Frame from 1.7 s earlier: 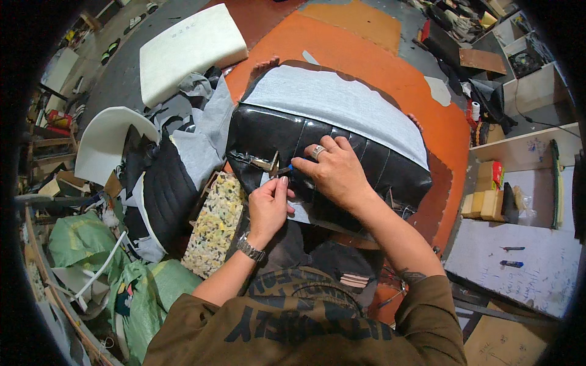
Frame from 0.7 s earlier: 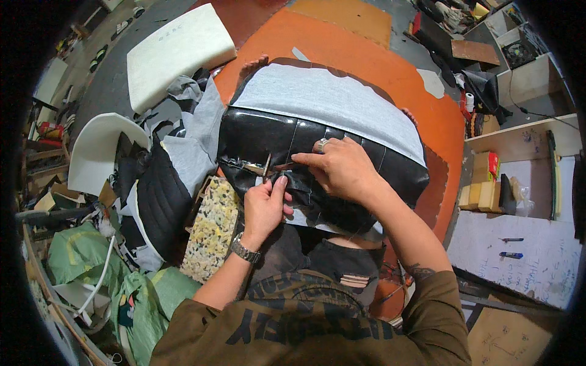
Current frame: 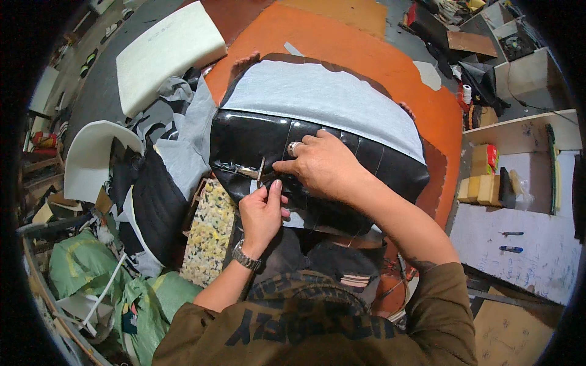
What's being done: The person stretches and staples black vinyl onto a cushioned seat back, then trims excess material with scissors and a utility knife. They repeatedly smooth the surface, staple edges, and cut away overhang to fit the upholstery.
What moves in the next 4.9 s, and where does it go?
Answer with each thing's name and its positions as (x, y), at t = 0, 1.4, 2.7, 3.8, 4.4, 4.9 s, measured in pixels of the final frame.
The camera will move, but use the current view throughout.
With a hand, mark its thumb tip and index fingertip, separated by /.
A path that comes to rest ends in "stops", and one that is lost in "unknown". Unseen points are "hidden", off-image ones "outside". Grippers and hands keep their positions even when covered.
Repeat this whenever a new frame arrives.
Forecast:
blue utility knife: (282, 171) (328, 154) (347, 172) (401, 173) (405, 179) (418, 182)
black vinyl offcut strip: (316, 206) (323, 204) (323, 216) (350, 216) (352, 217) (355, 224)
left hand: (280, 182)/(283, 198) (302, 176)/(301, 187) (310, 201)/(312, 216) (352, 199)/(352, 206) (350, 206)/(350, 216) (355, 222)/(350, 234)
right hand: (303, 173)/(281, 164) (333, 167)/(323, 149) (353, 187)/(329, 178) (382, 186)/(367, 172) (374, 193)/(357, 184) (392, 192)/(376, 189)

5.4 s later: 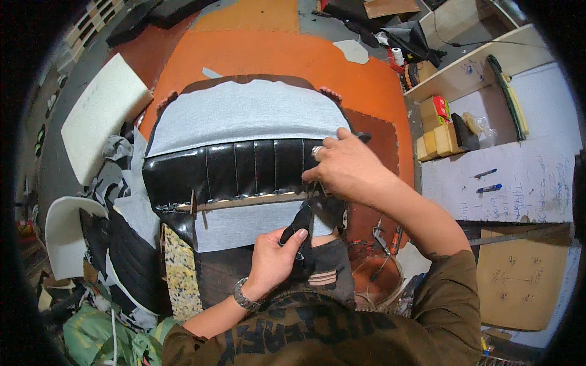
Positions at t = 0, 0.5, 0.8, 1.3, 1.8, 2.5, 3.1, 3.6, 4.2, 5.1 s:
blue utility knife: (314, 183) (318, 191) (346, 149) (377, 208) (370, 210) stops
large metal scissors: hidden hidden hidden (340, 213) (339, 220) (352, 233) (351, 225) (350, 222) (360, 224) (398, 197)
black vinyl offcut strip: (300, 229) (300, 229) (245, 238) (100, 243) hidden hidden hidden hidden hidden hidden
left hand: (303, 233)/(303, 241) (309, 241)/(309, 246) (227, 245)/(227, 241) (111, 280)/(107, 275) (345, 202)/(327, 200) (321, 199)/(320, 206) (328, 205)/(328, 208) (330, 205)/(329, 206) (329, 208)/(329, 208) (351, 230)/(348, 224)
right hand: (327, 178)/(312, 181) (319, 184)/(318, 186) (343, 156)/(340, 144) (360, 213)/(369, 209) (330, 235)/(339, 223) (369, 243)/(337, 238) (369, 227)/(336, 235) (366, 224)/(336, 232) (368, 228)/(347, 234) (399, 204)/(378, 199)

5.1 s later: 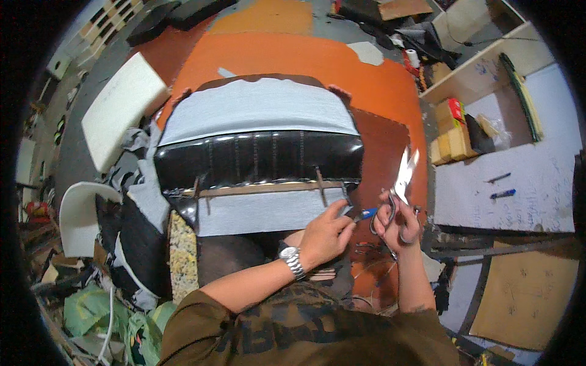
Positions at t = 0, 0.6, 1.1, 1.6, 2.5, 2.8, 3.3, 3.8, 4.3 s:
large metal scissors: (399, 194) (341, 242) (331, 240) (335, 237) (382, 233) (341, 240) (323, 226) (323, 214) (328, 208)
left hand: (351, 227)/(349, 221) (339, 212)/(335, 199) (328, 211)/(325, 205) (331, 224)/(331, 210) (275, 210)/(283, 218) (328, 207)/(327, 204) (324, 232)/(323, 223) (330, 232)/(329, 221) (332, 230)/(334, 221)
right hand: (401, 202)/(380, 196) (344, 247)/(322, 237) (338, 241)/(308, 244) (338, 241)/(305, 243) (367, 242)/(355, 243) (337, 247)/(314, 242) (319, 222)/(295, 232) (323, 202)/(300, 220) (336, 194)/(306, 209)

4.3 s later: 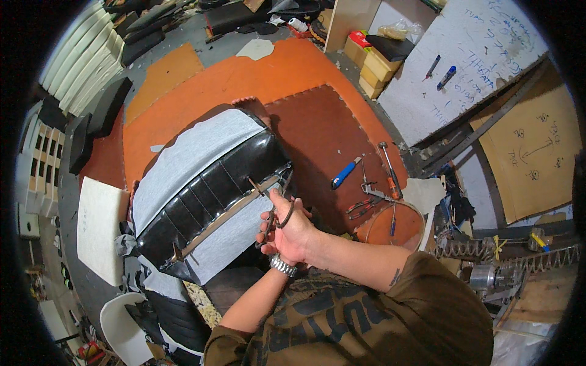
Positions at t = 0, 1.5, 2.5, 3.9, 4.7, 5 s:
black and grey cushioned seat back: (211, 174) (212, 172) (212, 178) (211, 183) (212, 189) (212, 189)
large metal scissors: (277, 203) (227, 254) (215, 258) (352, 177) (326, 180) (321, 183)
left hand: (307, 216)/(305, 207) (205, 266)/(203, 271) (192, 274)/(185, 275) (272, 200)/(305, 190) (306, 207)/(324, 209) (307, 206)/(326, 209)
right hand: (275, 188)/(263, 215) (227, 275)/(242, 249) (212, 278)/(237, 253) (363, 198)/(358, 179) (337, 190)/(339, 184) (332, 191)/(340, 184)

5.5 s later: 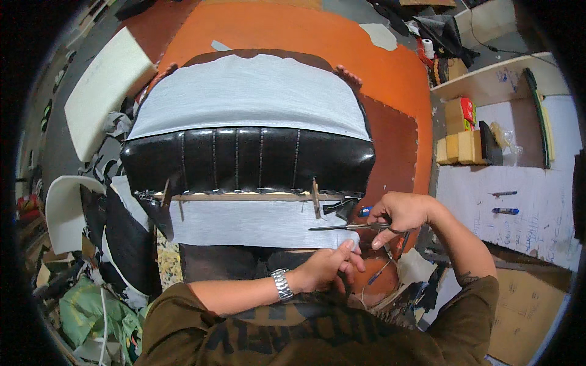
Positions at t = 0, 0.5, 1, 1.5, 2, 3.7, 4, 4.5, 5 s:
black and grey cushioned seat back: (249, 134) (243, 129) (229, 131) (218, 133) (225, 132) (248, 138) (256, 80) outside (270, 11)
large metal scissors: (361, 226) (315, 230) (245, 225) (199, 231) (180, 246) hidden hidden hidden hidden
grey fabric offcut strip: (343, 241) (330, 250) (310, 256) (281, 269) (287, 279) hidden hidden hidden hidden
left hand: (350, 240)/(357, 256) (366, 269)/(361, 295) (373, 301)/(366, 305) (364, 329)/(350, 326) (342, 323)/(342, 314) (229, 189)/(227, 182) (225, 110)/(223, 116) outside outside
right hand: (371, 251)/(375, 233) (324, 263)/(337, 236) (248, 261)/(283, 226) (186, 260)/(220, 237) (182, 274)/(203, 250) (281, 190)/(280, 180) (300, 117)/(302, 119) outside outside

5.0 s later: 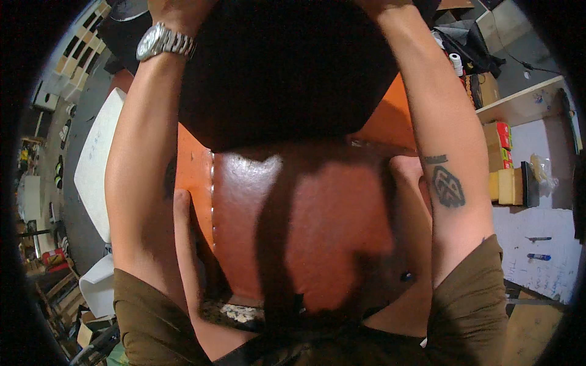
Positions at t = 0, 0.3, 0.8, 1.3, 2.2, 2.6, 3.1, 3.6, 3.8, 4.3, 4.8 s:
black and grey cushioned seat back: (286, 69) (285, 55) (321, 270) (321, 295) (323, 297) (325, 303) (325, 303) (325, 298) (325, 301) stops
left hand: outside outside (274, 290)/(273, 290) (298, 304)/(291, 301) (298, 318)/(305, 311) (299, 327)/(302, 326) (298, 329)/(308, 320) (299, 323)/(302, 319) (300, 322)/(300, 319) stops
right hand: outside outside (373, 267)/(370, 265) (349, 306)/(350, 305) (347, 311)/(339, 303) (348, 324)/(343, 318) (345, 320)/(340, 314) (347, 315)/(347, 311) stops

